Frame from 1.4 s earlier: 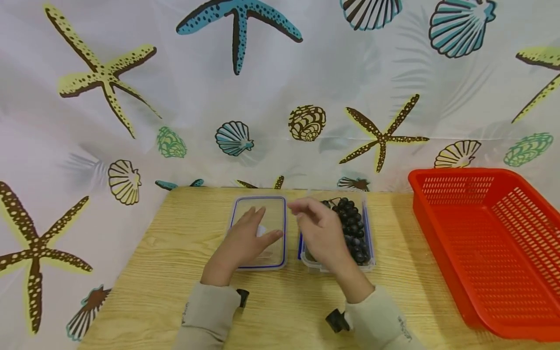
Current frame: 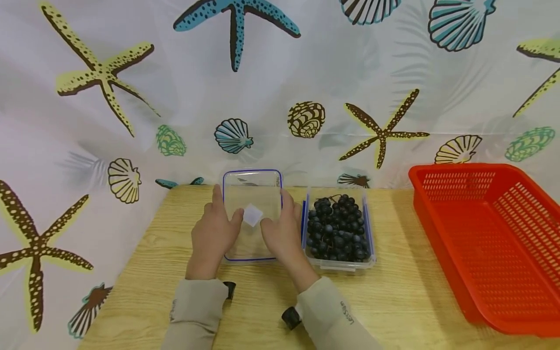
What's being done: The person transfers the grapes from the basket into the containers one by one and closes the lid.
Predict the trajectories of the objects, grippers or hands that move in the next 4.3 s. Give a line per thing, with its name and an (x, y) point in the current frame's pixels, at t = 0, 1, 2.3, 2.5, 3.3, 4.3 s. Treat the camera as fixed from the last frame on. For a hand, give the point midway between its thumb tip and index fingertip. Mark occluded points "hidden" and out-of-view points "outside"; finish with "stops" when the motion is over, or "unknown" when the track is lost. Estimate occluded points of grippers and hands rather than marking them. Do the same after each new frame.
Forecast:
clear plastic lid with blue seal: (252, 215) (244, 182) (288, 176) (294, 182) (336, 215) (335, 218)
left hand: (219, 195) (204, 191) (249, 188) (255, 190) (295, 213) (295, 218)
right hand: (261, 201) (268, 187) (293, 185) (297, 192) (334, 220) (339, 217)

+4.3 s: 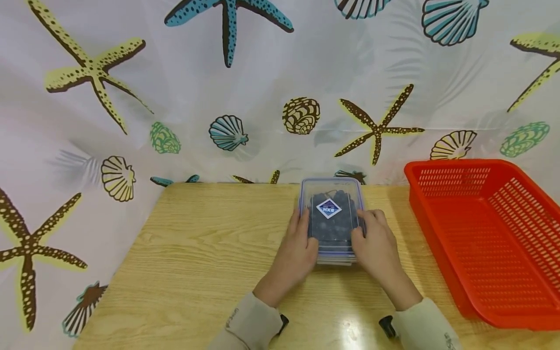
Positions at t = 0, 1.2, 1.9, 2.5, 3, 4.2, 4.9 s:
right hand: (335, 214) (343, 203) (342, 202) (342, 200) (343, 200) (342, 200) (336, 201)

